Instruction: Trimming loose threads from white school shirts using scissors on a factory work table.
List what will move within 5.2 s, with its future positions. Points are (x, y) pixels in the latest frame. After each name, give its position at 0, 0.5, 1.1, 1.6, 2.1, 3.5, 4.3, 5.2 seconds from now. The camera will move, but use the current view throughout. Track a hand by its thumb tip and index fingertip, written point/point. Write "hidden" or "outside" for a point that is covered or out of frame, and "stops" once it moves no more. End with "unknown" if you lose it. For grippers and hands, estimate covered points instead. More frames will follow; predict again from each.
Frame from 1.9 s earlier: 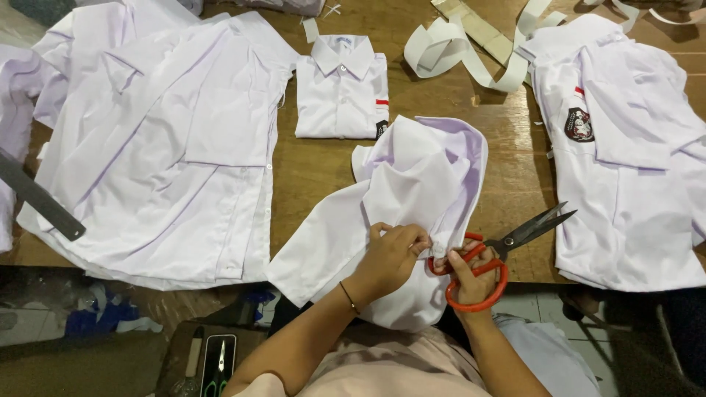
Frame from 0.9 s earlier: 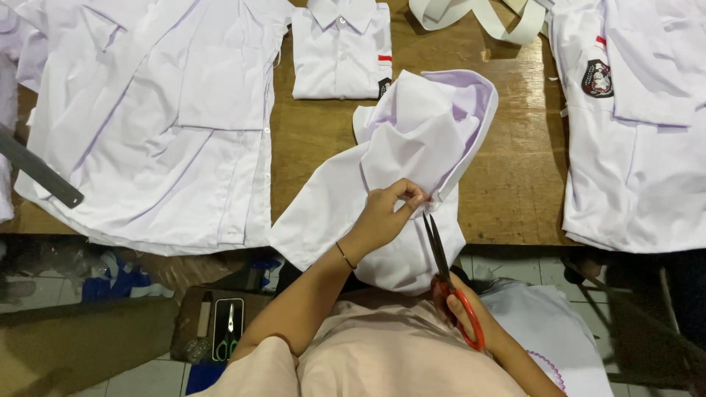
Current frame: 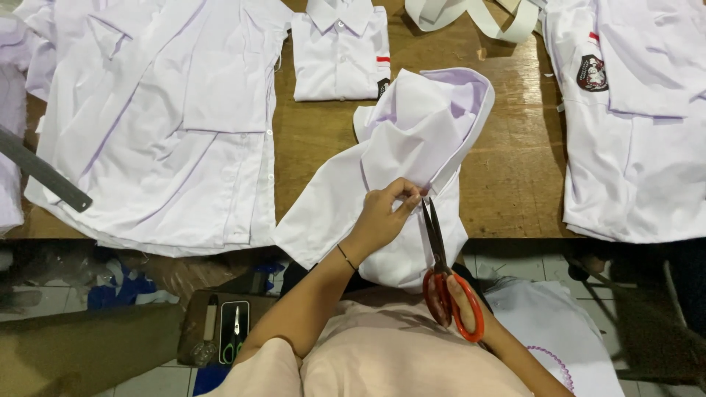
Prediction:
large red-handled scissors: (440, 265) (438, 266) (444, 257) (447, 258) (490, 268) (521, 199) (506, 183) (466, 262)
left hand: (419, 197)/(418, 201) (419, 191)/(415, 198) (420, 206)/(421, 212) (417, 203)/(418, 210) (439, 238)/(446, 228) (449, 211)/(447, 194) (412, 187)/(418, 190) (420, 193)/(417, 199)
right hand: (449, 274)/(444, 323) (453, 273)/(441, 324) (462, 261)/(435, 297) (472, 267)/(438, 296) (501, 296)/(467, 290) (455, 204)/(479, 191) (442, 192)/(467, 188) (480, 278)/(456, 290)

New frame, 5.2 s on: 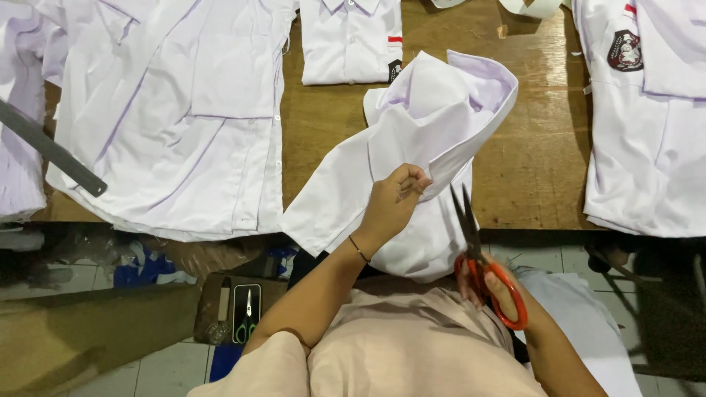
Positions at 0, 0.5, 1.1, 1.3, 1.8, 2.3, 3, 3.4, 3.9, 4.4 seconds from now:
large red-handled scissors: (474, 253) (452, 256) (455, 257) (456, 254) (459, 251) (483, 260) (490, 202) (407, 170) (310, 126) (322, 129)
white short-sleeved school shirt with badge: (406, 158) (408, 158) (409, 160) (410, 160) (409, 161) (409, 160) (409, 159) (416, 157) (416, 157) (424, 165)
left hand: (428, 180)/(425, 186) (428, 181)/(423, 190) (427, 183)/(426, 191) (429, 183)/(428, 191) (434, 189)/(434, 195) (419, 185)/(429, 203) (458, 202)/(449, 177) (444, 237)/(420, 162) (320, 176)/(303, 128) (328, 171)/(320, 122)
right hand: (488, 271)/(464, 281) (467, 265)/(449, 293) (478, 262)/(445, 291) (482, 258)/(449, 297) (484, 254)/(453, 292) (507, 278)/(470, 293) (472, 209)/(469, 224) (404, 196)/(416, 185) (499, 137)/(528, 122) (513, 153)/(518, 129)

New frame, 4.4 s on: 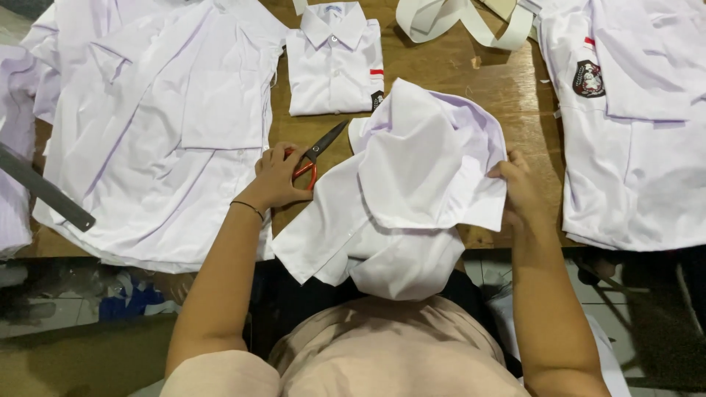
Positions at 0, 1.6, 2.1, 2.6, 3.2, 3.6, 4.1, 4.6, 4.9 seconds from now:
large red-handled scissors: (309, 157) (269, 184) stops
white short-sleeved school shirt with badge: (406, 191) (439, 260) hidden (407, 186) (390, 181) (385, 178) (384, 179) (377, 185) (379, 182)
left hand: (316, 198)/(307, 151) (374, 157)/(434, 102) (399, 60)/(179, 112) (346, 6)/(337, 13) (364, 243)/(355, 219) (349, 261)/(342, 244) (359, 248)/(365, 233) (338, 188)/(324, 164) (310, 159)/(297, 143)
right hand: (490, 176)/(493, 152) (601, 30)/(630, 53) unknown

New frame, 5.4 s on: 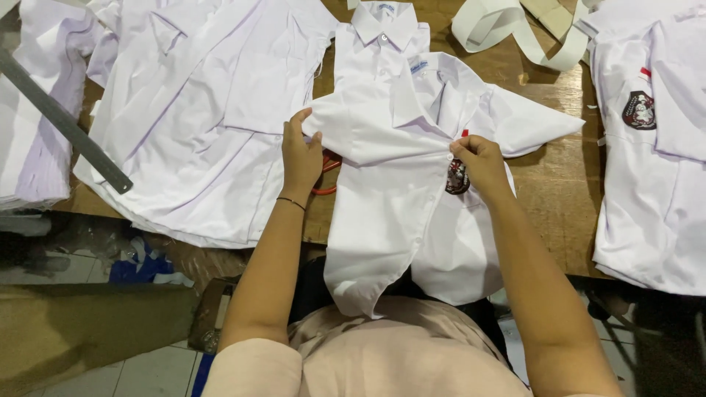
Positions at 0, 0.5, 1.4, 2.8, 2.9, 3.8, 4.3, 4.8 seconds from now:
large red-handled scissors: (328, 171) (328, 171) (328, 171) (317, 173) (315, 173) (408, 188) (432, 195) (416, 182)
left hand: (316, 135)/(308, 112) (348, 145)/(345, 138) (419, 149)/(419, 132) (311, 195)/(299, 192) (305, 199)/(292, 196) (397, 223)/(392, 220) (386, 150)/(378, 147) (372, 143)/(371, 147)
right hand: (453, 145)/(451, 148) (427, 141)/(441, 128) (419, 140)/(420, 143) (327, 192)/(325, 193) (322, 198)/(322, 193) (387, 200)/(390, 199) (445, 196)/(431, 230) (432, 177)/(418, 210)

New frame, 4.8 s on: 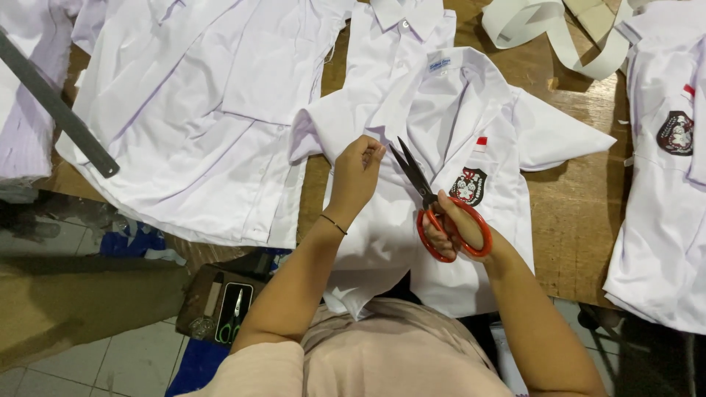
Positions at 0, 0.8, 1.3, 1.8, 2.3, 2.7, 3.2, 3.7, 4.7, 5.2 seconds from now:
large red-handled scissors: (428, 197) (424, 191) (442, 193) (423, 204) (414, 201) (413, 200) (415, 203) (417, 203) (414, 204) (415, 211)
left hand: (382, 148)/(381, 153) (384, 151)/(384, 158) (387, 145)/(378, 141) (382, 152)/(371, 138) (376, 155)/(366, 142) (377, 156)/(366, 145) (376, 157)/(364, 145) (375, 159)/(373, 145) (375, 160)/(379, 140) (377, 159)/(389, 144)
right hand: (444, 190)/(425, 223) (444, 182)/(421, 217) (465, 192)/(425, 219) (439, 200)/(418, 231) (424, 191)/(416, 229) (422, 193)/(415, 229) (425, 196)/(417, 232) (427, 194)/(418, 230) (401, 209)/(415, 230) (398, 222)/(419, 237)

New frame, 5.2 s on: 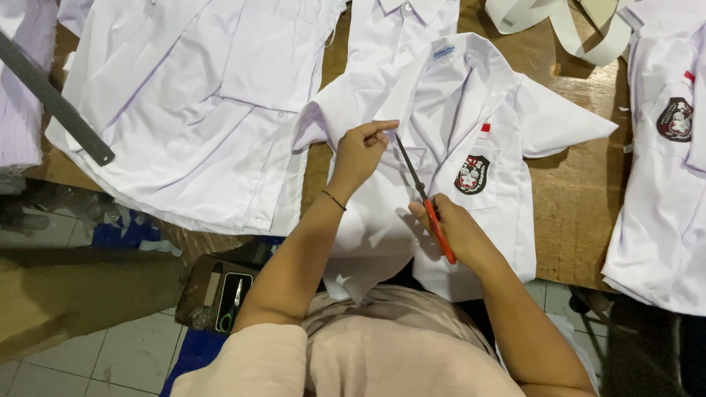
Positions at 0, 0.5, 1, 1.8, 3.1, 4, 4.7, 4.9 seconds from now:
large red-handled scissors: (424, 195) (420, 188) (423, 190) (423, 189) (421, 188) (420, 189) (425, 205) (437, 220)
left hand: (383, 144)/(395, 129) (386, 141)/(402, 127) (396, 145)/(402, 132) (399, 138)/(401, 140) (400, 143)/(400, 135) (403, 138)/(405, 145) (379, 137)/(385, 148) (357, 144)/(360, 158)
right hand: (407, 206)/(426, 222) (412, 191)/(417, 223) (423, 192)/(413, 226) (421, 191)/(413, 223) (419, 191)/(412, 222) (417, 191)/(411, 220) (425, 205)/(423, 251) (448, 220)/(431, 252)

